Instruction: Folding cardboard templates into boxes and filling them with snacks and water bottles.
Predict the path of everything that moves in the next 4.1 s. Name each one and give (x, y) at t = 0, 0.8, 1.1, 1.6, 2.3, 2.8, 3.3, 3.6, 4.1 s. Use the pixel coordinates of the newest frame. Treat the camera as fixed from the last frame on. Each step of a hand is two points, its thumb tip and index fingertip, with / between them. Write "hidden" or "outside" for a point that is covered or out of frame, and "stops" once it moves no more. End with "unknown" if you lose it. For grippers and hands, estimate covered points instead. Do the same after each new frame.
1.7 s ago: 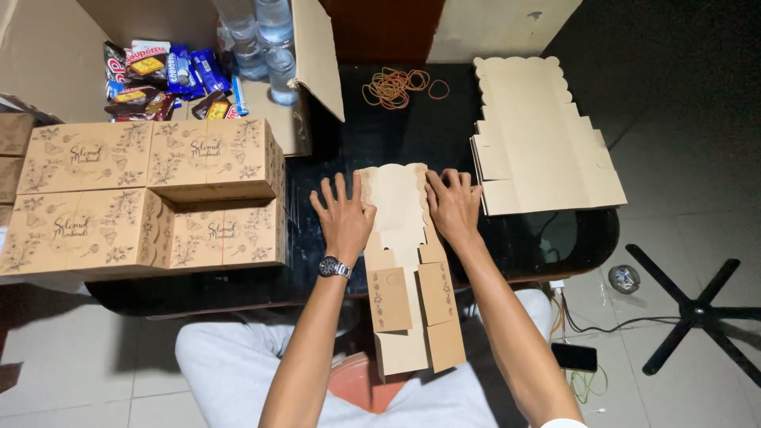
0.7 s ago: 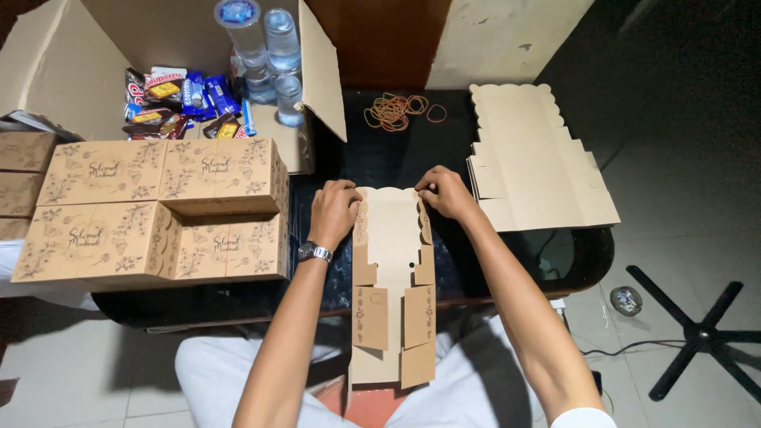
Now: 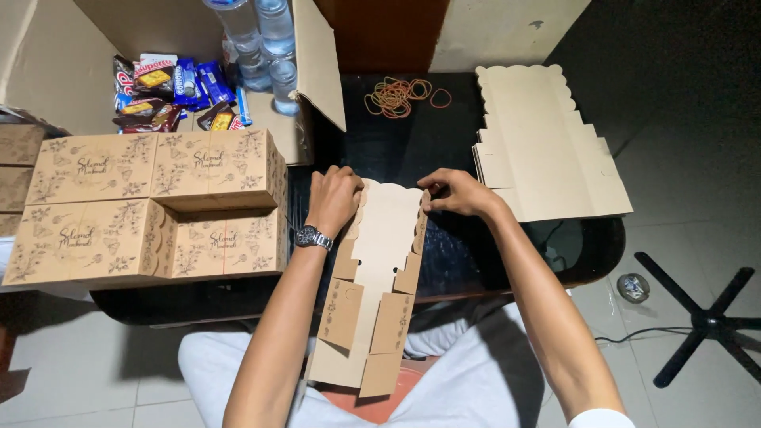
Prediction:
brown cardboard box template: (376, 283) (393, 272) (389, 270) (391, 277) (391, 279) (393, 281) (386, 284) (385, 283) (387, 250)
left hand: (358, 193)/(361, 190) (352, 182)/(354, 174) (349, 183)/(352, 178) (349, 203)/(354, 187) (367, 210)/(371, 186) (358, 206)/(352, 186) (357, 214)/(352, 189) (353, 215)/(347, 195) (322, 244)/(322, 236)
right hand: (427, 210)/(419, 184) (419, 179)/(417, 171) (420, 176)/(413, 173) (421, 200)/(418, 200) (398, 204)/(381, 186) (420, 199)/(414, 191) (438, 207)/(426, 191) (428, 265)/(424, 244) (405, 254)/(413, 226)

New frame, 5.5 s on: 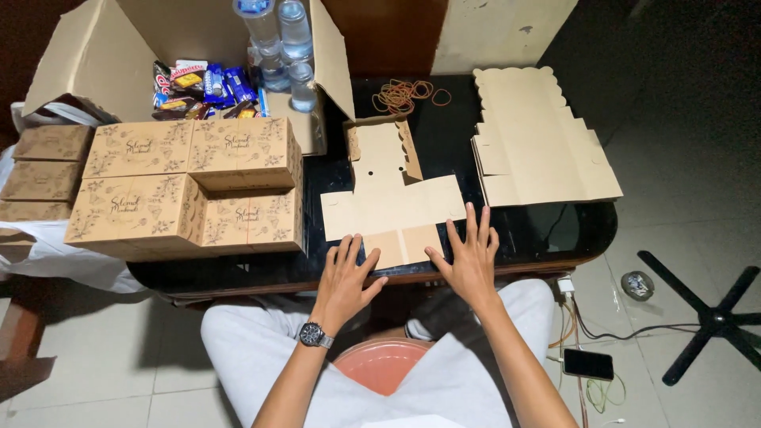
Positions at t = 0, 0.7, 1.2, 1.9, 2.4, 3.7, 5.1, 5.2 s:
left hand: (387, 280)/(376, 256) (382, 282)/(374, 255) (360, 238)/(364, 237) (367, 239)/(367, 236) (389, 245)/(365, 236) (403, 259)/(398, 242) (431, 214)/(427, 218) (431, 215)/(428, 218)
right hand: (427, 250)/(450, 224) (427, 277)/(425, 246) (431, 231)/(435, 224) (427, 232)/(426, 229) (410, 238)/(426, 228) (460, 235)/(475, 219) (439, 226)/(433, 228) (437, 227)/(432, 228)

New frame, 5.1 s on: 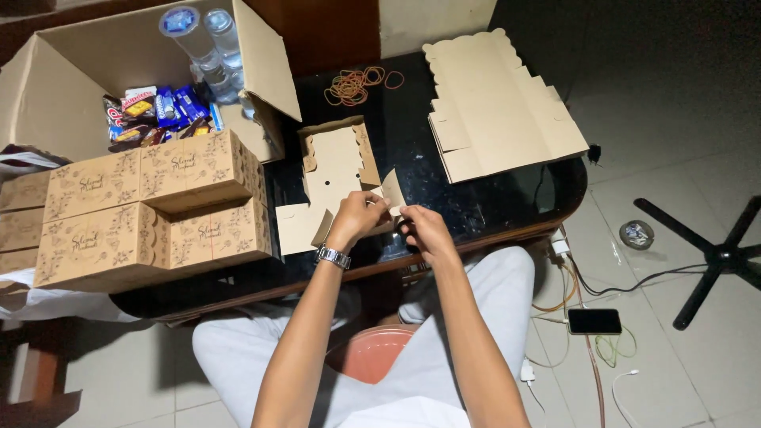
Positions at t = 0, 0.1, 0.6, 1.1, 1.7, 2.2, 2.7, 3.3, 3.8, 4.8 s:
left hand: (387, 200)/(386, 205) (387, 201)/(387, 204) (387, 209)/(385, 205) (384, 208)/(386, 205) (392, 210)/(394, 207) (389, 210)/(389, 207) (386, 212)/(388, 209) (387, 209)/(386, 205) (384, 208)/(387, 205) (294, 252)/(271, 240)
right hand: (402, 211)/(397, 213) (399, 212)/(396, 213) (393, 210)/(394, 211) (391, 211)/(392, 215) (392, 209)/(394, 213) (392, 208)/(392, 210) (393, 212)/(394, 216) (398, 206)/(398, 209) (390, 211)/(390, 210) (297, 243)/(306, 247)

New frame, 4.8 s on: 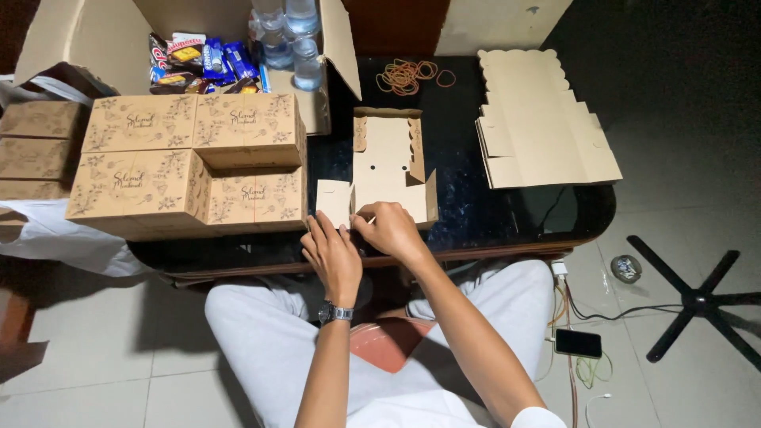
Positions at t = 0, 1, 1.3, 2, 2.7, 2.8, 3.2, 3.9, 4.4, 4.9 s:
brown cardboard box template: (386, 170) (392, 180) (393, 181) (393, 181) (396, 180) (393, 180) (393, 183) stops
left hand: (341, 228)/(319, 213) (372, 223)/(360, 214) (376, 225)/(365, 215) (377, 229)/(366, 218) (379, 230)/(361, 217) (377, 229)/(360, 212) (380, 231)/(371, 221) (379, 234)/(373, 218) (377, 232)/(368, 220) (377, 236)/(367, 223)
right hand: (351, 219)/(355, 226) (384, 225)/(379, 227) (385, 230)/(379, 229) (381, 231)/(376, 225) (385, 230)/(378, 221) (383, 228)/(376, 221) (383, 230)/(373, 226) (383, 229)/(375, 233) (382, 240)/(376, 230) (353, 174)/(360, 174)

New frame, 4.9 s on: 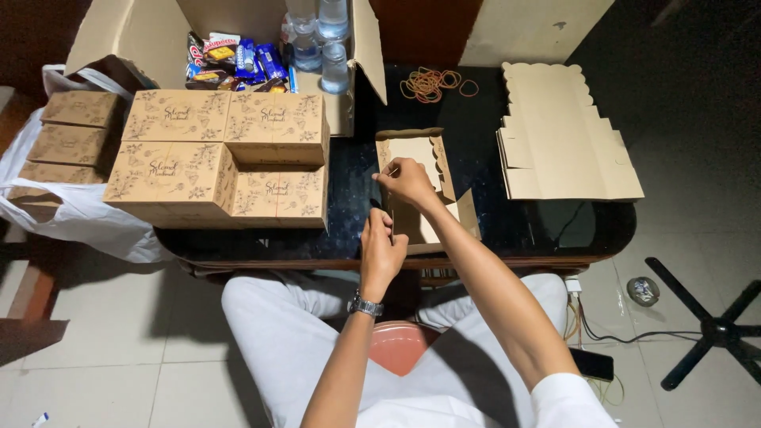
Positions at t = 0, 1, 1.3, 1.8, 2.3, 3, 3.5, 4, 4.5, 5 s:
brown cardboard box template: (419, 190) (430, 185) (432, 188) (438, 193) stops
left hand: (395, 239)/(387, 225) (398, 232)/(389, 194) (396, 222)/(385, 198) (386, 218)/(382, 200) (390, 213)/(385, 207) (391, 216)/(385, 209) (393, 218)/(377, 204) (395, 219)/(386, 206) stops
right hand: (375, 177)/(381, 177) (399, 217)/(394, 196) (395, 209)/(394, 201) (398, 207)/(400, 199) (402, 205)/(404, 198) (404, 206)/(403, 203) (402, 210)/(400, 208) stops

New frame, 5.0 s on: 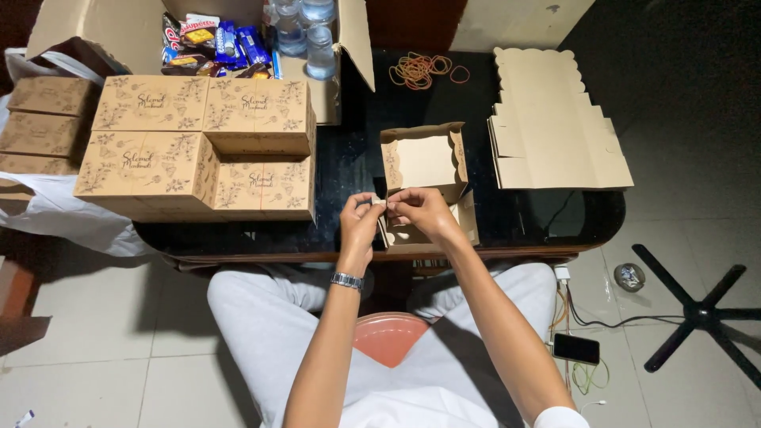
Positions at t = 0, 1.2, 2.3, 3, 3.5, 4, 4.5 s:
left hand: (384, 205)/(375, 196) (389, 206)/(379, 198) (388, 205)/(378, 196) (454, 202)/(460, 190) (454, 195)/(454, 196) stops
right hand: (389, 207)/(388, 201) (394, 205)/(389, 206) (468, 194)/(484, 189) (463, 200)/(459, 203) (458, 204)/(455, 205) stops

